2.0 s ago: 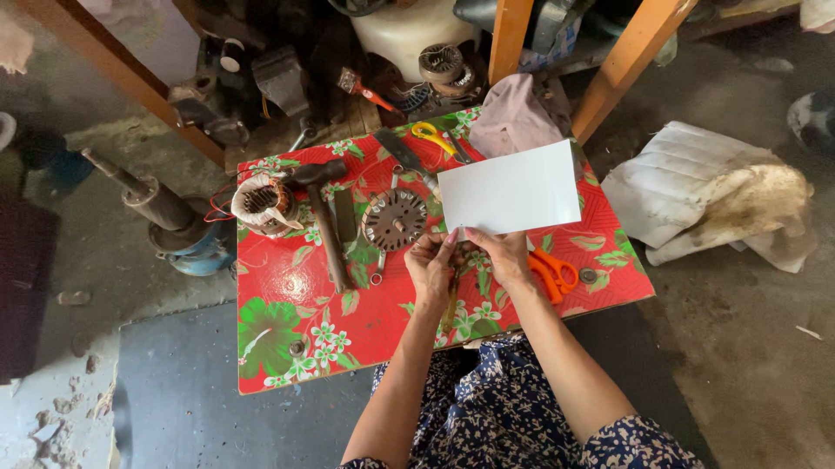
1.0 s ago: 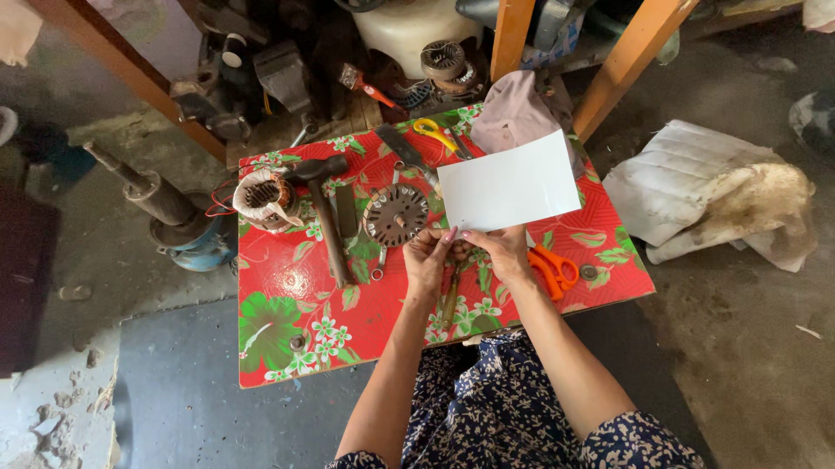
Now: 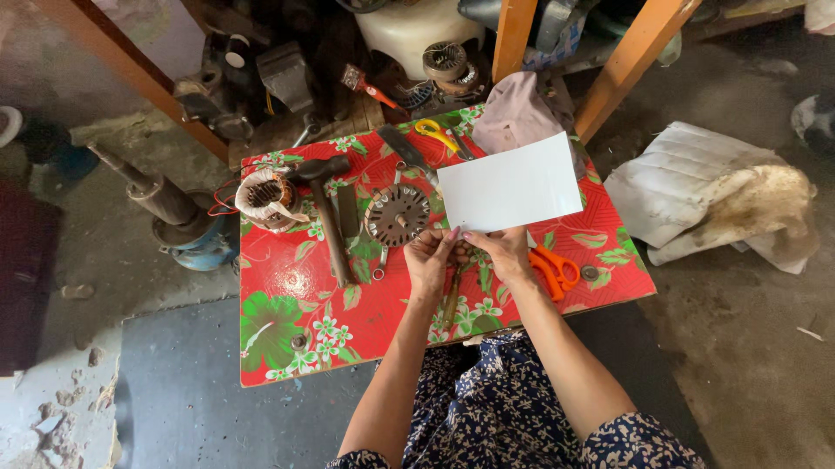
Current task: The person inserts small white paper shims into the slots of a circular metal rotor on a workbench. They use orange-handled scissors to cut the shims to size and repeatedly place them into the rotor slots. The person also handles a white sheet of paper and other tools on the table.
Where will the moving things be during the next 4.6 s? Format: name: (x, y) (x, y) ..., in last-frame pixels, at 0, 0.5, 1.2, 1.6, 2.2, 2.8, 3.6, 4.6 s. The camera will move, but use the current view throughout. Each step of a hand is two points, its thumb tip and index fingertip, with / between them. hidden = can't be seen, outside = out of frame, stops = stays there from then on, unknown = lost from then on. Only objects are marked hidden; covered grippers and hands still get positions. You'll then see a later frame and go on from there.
white paper sheet: (511, 185) (510, 184) (509, 184) (509, 185) (505, 182) (493, 194) (489, 176) (487, 172)
orange-handled scissors: (539, 258) (539, 258) (539, 258) (539, 258) (539, 258) (528, 250) (526, 257) (488, 272)
right hand: (468, 234)/(474, 217) (468, 234)/(475, 216) (470, 233)/(475, 218) (470, 233)/(475, 217) (466, 232)/(470, 220) (528, 264)/(541, 241) (536, 282)/(544, 253) (492, 289)/(496, 294)

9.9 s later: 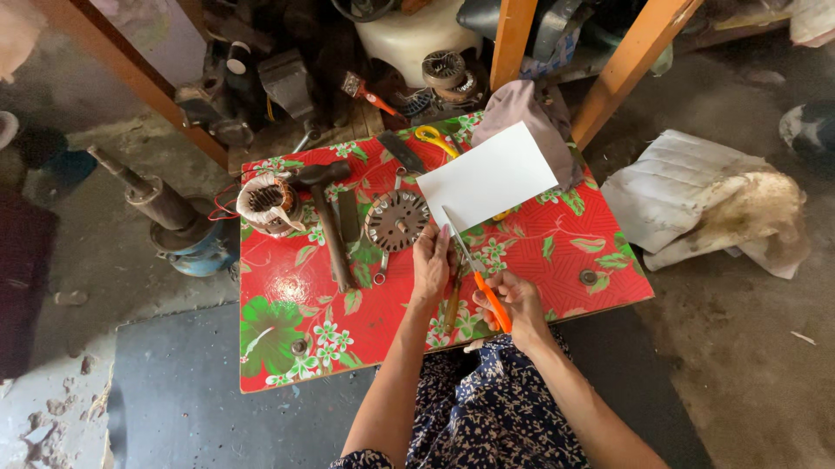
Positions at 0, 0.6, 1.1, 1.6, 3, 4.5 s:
white paper sheet: (487, 179) (488, 185) (486, 189) (489, 182) (499, 181) (445, 179)
orange-handled scissors: (476, 272) (477, 272) (496, 281) (504, 278) (554, 288) (512, 295)
left hand: (444, 226)/(444, 243) (447, 229)/(448, 243) (447, 229)/(450, 235) (459, 232)/(461, 239) (472, 231)/(465, 225) (463, 232)/(458, 222)
right hand: (480, 296)/(488, 289) (478, 296)/(487, 290) (505, 301)/(508, 307) (507, 298)/(515, 298) (563, 313)/(569, 299) (507, 324)/(522, 313)

